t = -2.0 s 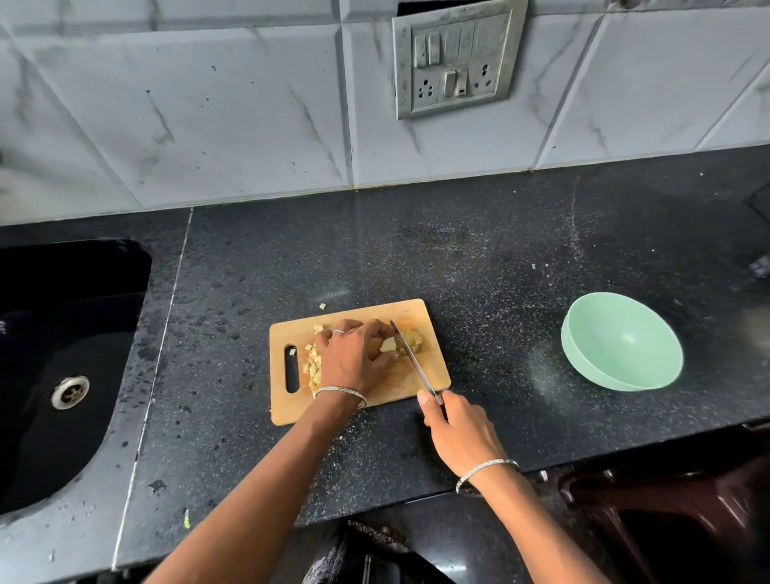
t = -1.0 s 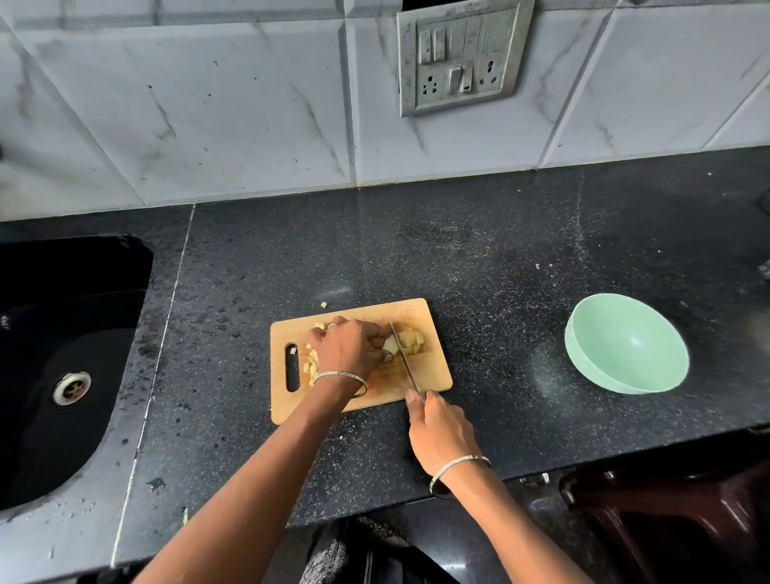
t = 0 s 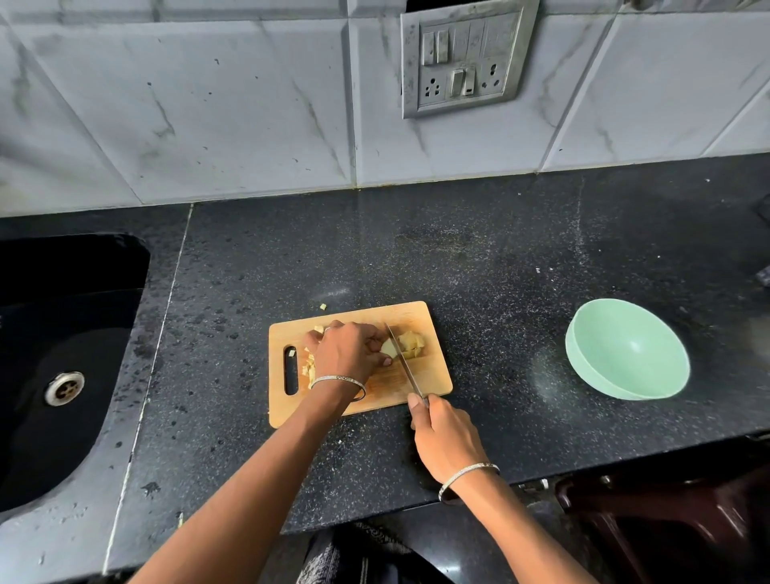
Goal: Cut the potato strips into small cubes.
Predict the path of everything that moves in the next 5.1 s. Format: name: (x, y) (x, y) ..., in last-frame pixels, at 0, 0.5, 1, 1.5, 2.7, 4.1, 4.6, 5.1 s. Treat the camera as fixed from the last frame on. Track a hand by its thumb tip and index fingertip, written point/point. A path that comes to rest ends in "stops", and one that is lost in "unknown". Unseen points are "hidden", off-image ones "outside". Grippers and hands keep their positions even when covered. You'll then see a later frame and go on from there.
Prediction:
small kitchen knife: (408, 370) (400, 363) (411, 371) (399, 371) (394, 374) (384, 369) (402, 365) (438, 359)
bunch of potato strips: (389, 348) (388, 348) (388, 348) (390, 348) (387, 346) (360, 360) (360, 361) hidden
left hand: (392, 356)/(383, 340) (393, 361)/(383, 348) (391, 356)/(381, 341) (382, 346)/(379, 339) (374, 349)/(372, 348) (357, 333)/(352, 331) (364, 330)/(355, 335) (411, 344)/(405, 328)
right hand: (414, 391)/(416, 417) (407, 382)/(411, 404) (422, 396)/(427, 420) (405, 391)/(410, 411) (402, 399)/(408, 418) (391, 388)/(396, 425) (414, 386)/(419, 423) (444, 379)/(444, 409)

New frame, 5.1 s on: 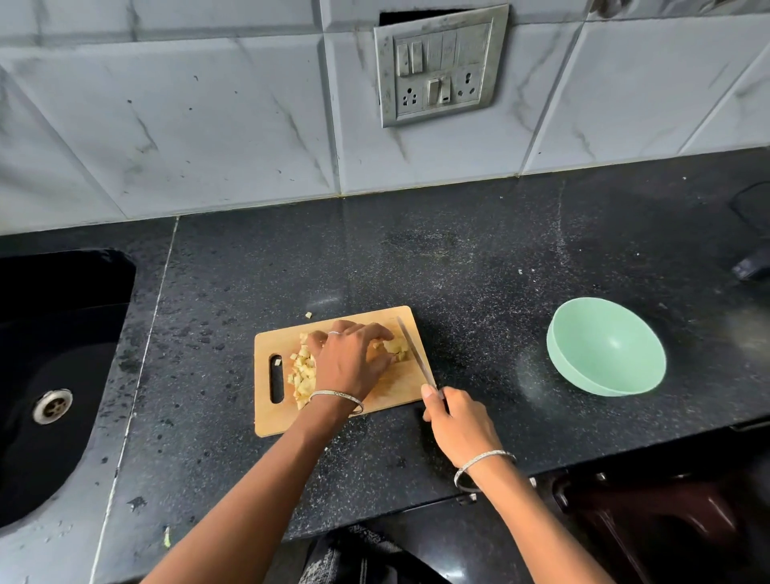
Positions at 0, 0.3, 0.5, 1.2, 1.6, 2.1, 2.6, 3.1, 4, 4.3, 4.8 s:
small kitchen knife: (421, 364) (419, 366) (416, 371) (412, 371) (411, 371) (410, 372) (410, 366) (398, 372) stops
left hand: (394, 349)/(388, 334) (399, 349)/(389, 337) (398, 350)/(387, 341) (397, 349)/(386, 339) (397, 350)/(384, 342) (395, 351)/(383, 342) (388, 357)/(373, 341) (384, 362)/(374, 345) (375, 344)/(375, 334) stops
right hand: (426, 383)/(428, 412) (425, 385)/(427, 413) (422, 389)/(425, 419) (418, 389)/(417, 421) (417, 389)/(415, 419) (416, 393)/(413, 421) (418, 389)/(415, 420) (402, 394)/(405, 421) (411, 395)/(417, 421) (404, 390)/(407, 417) (407, 390)/(411, 415)

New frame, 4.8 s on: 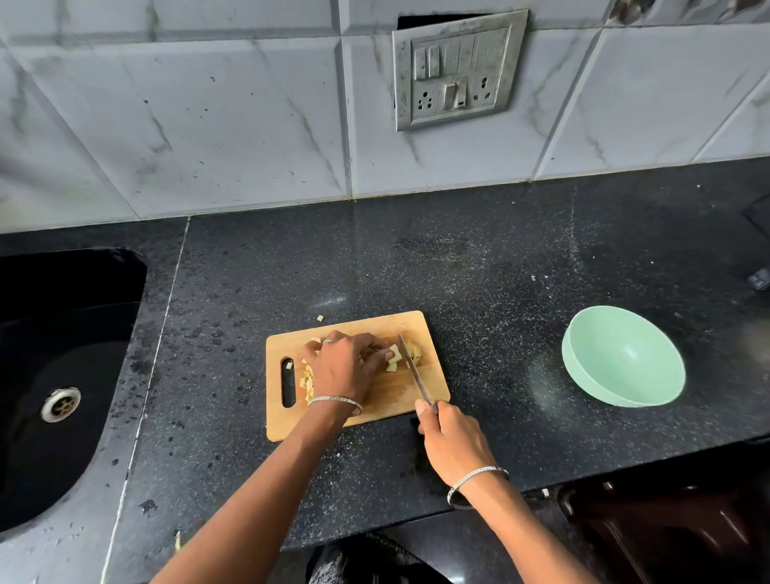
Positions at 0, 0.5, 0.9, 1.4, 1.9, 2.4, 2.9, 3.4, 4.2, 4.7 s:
small kitchen knife: (417, 377) (413, 378) (408, 374) (416, 390) (408, 380) (408, 378) (401, 375) (412, 402) (410, 396) (408, 404)
left hand: (391, 345)/(383, 339) (390, 351)/(385, 339) (389, 350)/(386, 340) (389, 349)/(385, 344) (384, 357)/(384, 344) (380, 353)/(383, 350) (382, 355)/(383, 347) (387, 359)/(380, 349) (381, 367)/(378, 370) (374, 356)/(366, 361)
right hand: (421, 397)/(424, 422) (420, 398)/(422, 424) (415, 397)/(420, 427) (427, 413)/(434, 432) (418, 401)/(425, 426) (415, 393)/(425, 425) (408, 395)/(415, 416) (419, 425)/(428, 449) (419, 417)/(430, 436) (415, 426)/(425, 445)

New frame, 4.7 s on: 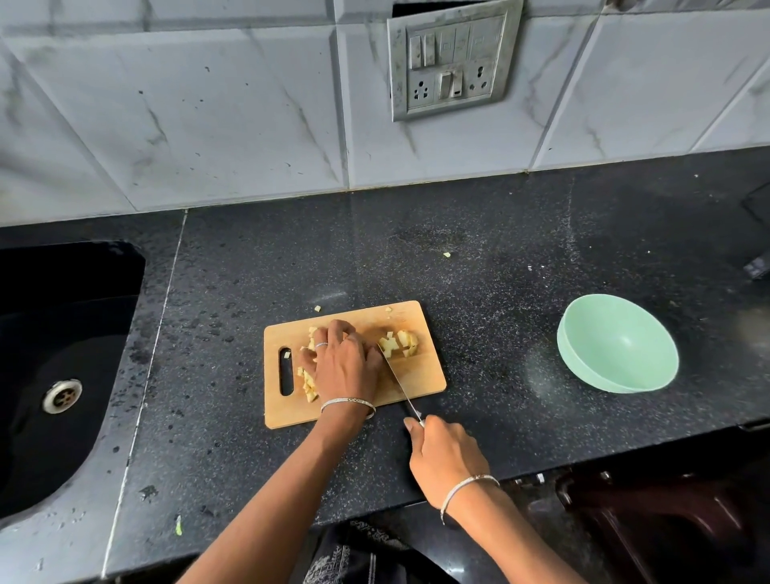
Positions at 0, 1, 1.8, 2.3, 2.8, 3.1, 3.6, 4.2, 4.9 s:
small kitchen knife: (404, 391) (403, 368) (383, 375) (393, 354) (435, 353) (431, 357) (432, 358) (427, 353) (426, 354)
bunch of potato strips: (387, 344) (367, 354) (361, 362) (357, 364) hidden hidden hidden hidden hidden
left hand: (371, 345)/(363, 350) (344, 345)/(345, 334) (361, 350)/(355, 332) (342, 337)/(343, 324) (413, 350)/(405, 327) (409, 346)/(402, 327) (411, 342)/(407, 329) (404, 346)/(393, 333) (390, 347)/(383, 345)
right hand: (411, 413)/(421, 432) (404, 383)/(412, 405) (389, 391)/(398, 411) (403, 374)/(420, 399) (444, 379)/(455, 397) (440, 384)/(451, 399) stops

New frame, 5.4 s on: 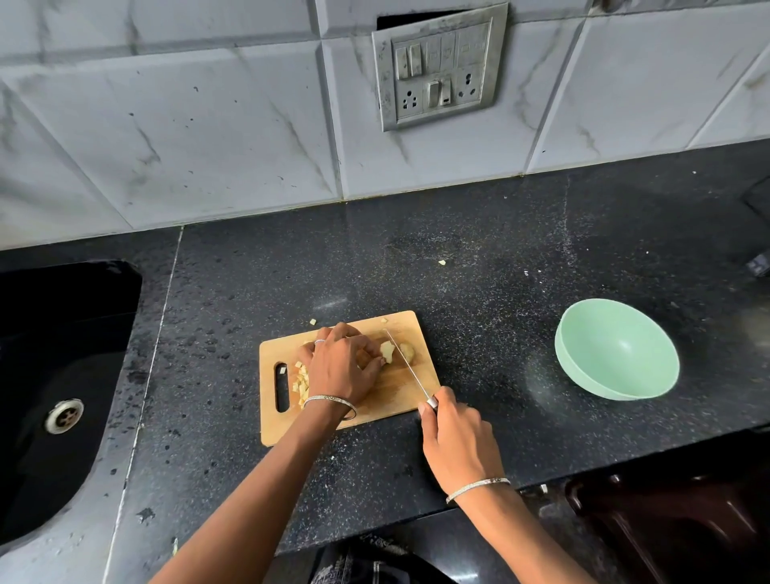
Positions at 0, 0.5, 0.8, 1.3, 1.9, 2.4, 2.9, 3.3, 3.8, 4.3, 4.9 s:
small kitchen knife: (413, 372) (412, 377) (412, 375) (408, 371) (395, 373) (413, 385) (395, 379) (392, 379) (407, 370) (378, 378) (389, 374)
bunch of potato strips: (386, 352) (387, 352) (385, 354) (384, 353) (383, 354) (385, 354) (385, 353) (385, 353) (384, 354) (353, 384) (352, 382)
left hand: (381, 358)/(377, 356) (384, 354)/(378, 346) (375, 363)/(386, 338) (385, 367)/(380, 347) (381, 363)/(378, 349) (385, 367)/(379, 353) (372, 366)/(374, 355) (376, 363)/(373, 357) (345, 351)/(350, 350) (337, 353)/(337, 338) (337, 330)/(337, 338)
right hand: (423, 400)/(432, 407) (424, 403)/(434, 413) (422, 401)/(429, 413) (417, 396)/(426, 410) (408, 402)/(415, 405) (428, 411)/(435, 430) (406, 403)/(416, 412) (398, 403)/(408, 411) (417, 393)/(427, 405) (385, 401)/(395, 414) (409, 397)/(422, 432)

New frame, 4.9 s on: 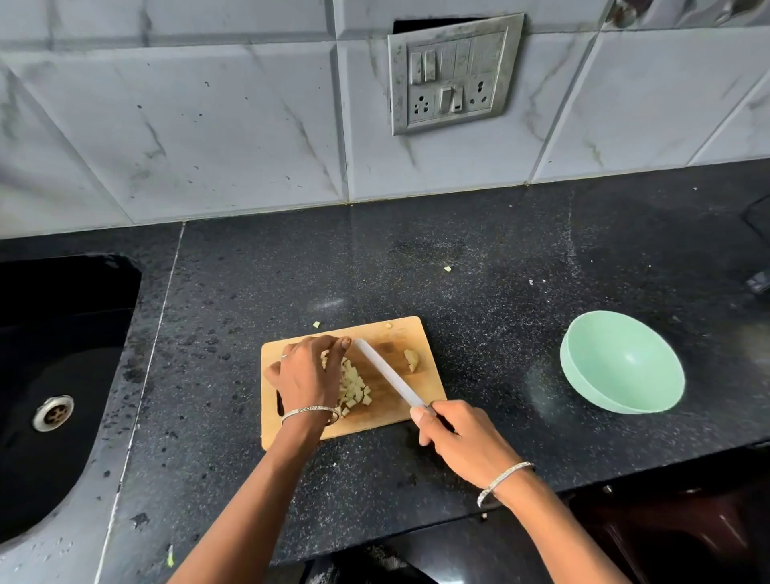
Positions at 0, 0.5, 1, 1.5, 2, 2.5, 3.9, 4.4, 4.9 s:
small kitchen knife: (396, 380) (450, 371) (441, 380) (439, 380) (432, 373) (425, 381) (443, 375) (426, 383) (428, 384)
left hand: (342, 334)/(342, 342) (420, 358)/(411, 337) (417, 357)/(411, 341) (413, 353)/(405, 348) (405, 358)/(390, 350) (404, 360)/(393, 349) (394, 364)/(387, 360) (364, 349)/(371, 347) (403, 356)/(393, 344)
right hand: (416, 405)/(428, 441) (461, 389)/(460, 419) (450, 398)/(450, 429) (448, 398)/(449, 430) (445, 399)/(445, 428) (435, 406)/(445, 432) (452, 398)/(460, 416) (435, 405)/(445, 430) (437, 407)/(446, 433)

